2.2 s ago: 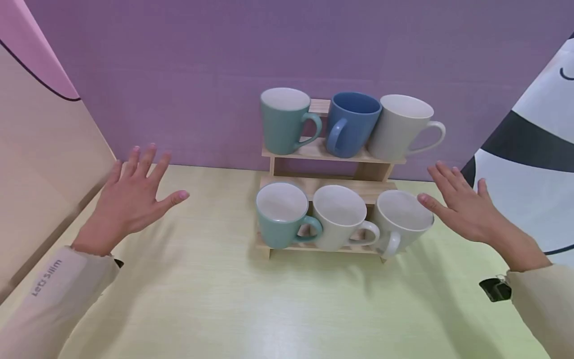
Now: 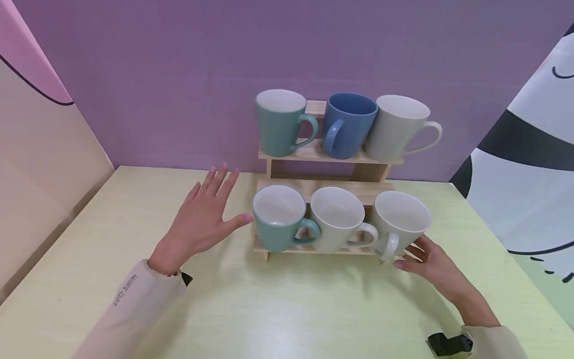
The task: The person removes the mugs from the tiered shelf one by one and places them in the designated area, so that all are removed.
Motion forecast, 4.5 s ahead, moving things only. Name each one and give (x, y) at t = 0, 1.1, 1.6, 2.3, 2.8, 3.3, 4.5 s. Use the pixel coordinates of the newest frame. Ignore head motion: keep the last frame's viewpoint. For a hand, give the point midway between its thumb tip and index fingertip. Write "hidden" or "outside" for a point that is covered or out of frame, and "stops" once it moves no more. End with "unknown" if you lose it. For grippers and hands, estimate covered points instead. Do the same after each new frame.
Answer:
teal mug with white interior: (280, 217) (280, 217) (279, 217) (279, 218) (279, 218) (278, 217) (254, 220)

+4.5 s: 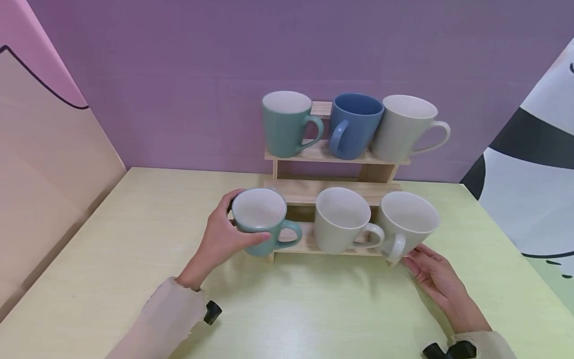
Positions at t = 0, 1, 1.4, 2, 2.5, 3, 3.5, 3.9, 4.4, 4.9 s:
teal mug with white interior: (260, 220) (231, 214) (224, 206) (219, 200) (219, 193) (220, 186) (227, 184) (230, 181) (235, 179) (238, 178)
left hand: (270, 211) (242, 205) (235, 197) (230, 190) (230, 183) (231, 176) (238, 175) (242, 173) (246, 170) (250, 170)

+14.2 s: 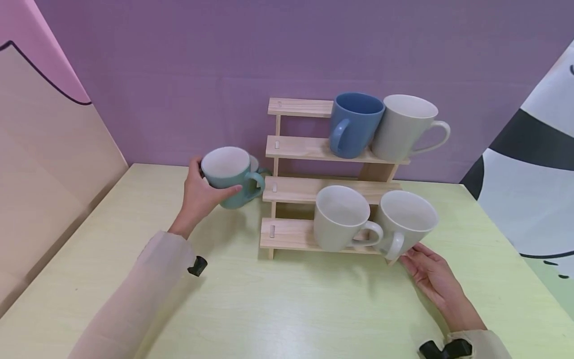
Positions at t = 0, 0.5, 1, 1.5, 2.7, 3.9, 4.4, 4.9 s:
teal mug with white interior: (228, 177) (227, 185) (227, 193) (227, 199) (230, 208) stops
left hand: (238, 172) (237, 181) (237, 188) (236, 193) (239, 203) (234, 191) (242, 186) (251, 184)

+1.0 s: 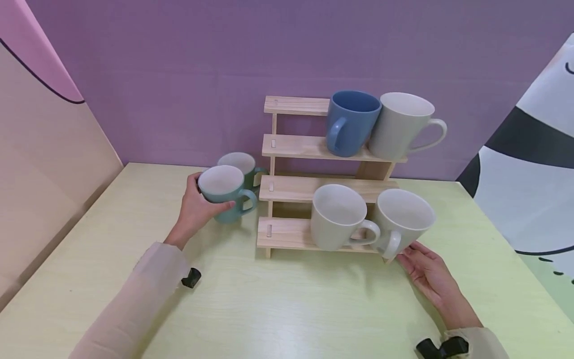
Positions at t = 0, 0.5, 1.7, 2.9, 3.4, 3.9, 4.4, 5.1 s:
teal mug with white interior: (223, 192) (223, 199) (226, 207) stops
left hand: (233, 187) (233, 193) (236, 202) (230, 190) (238, 185) (248, 184) (266, 186) (297, 192)

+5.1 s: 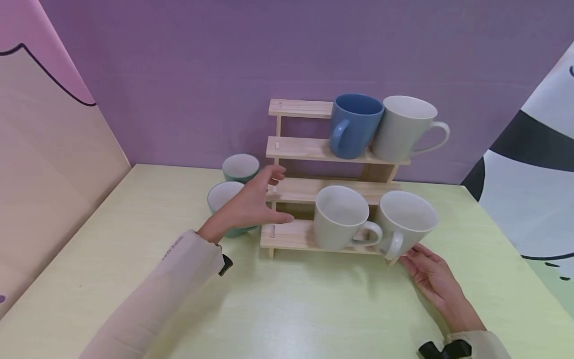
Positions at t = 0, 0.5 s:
left hand: (300, 193) (318, 199)

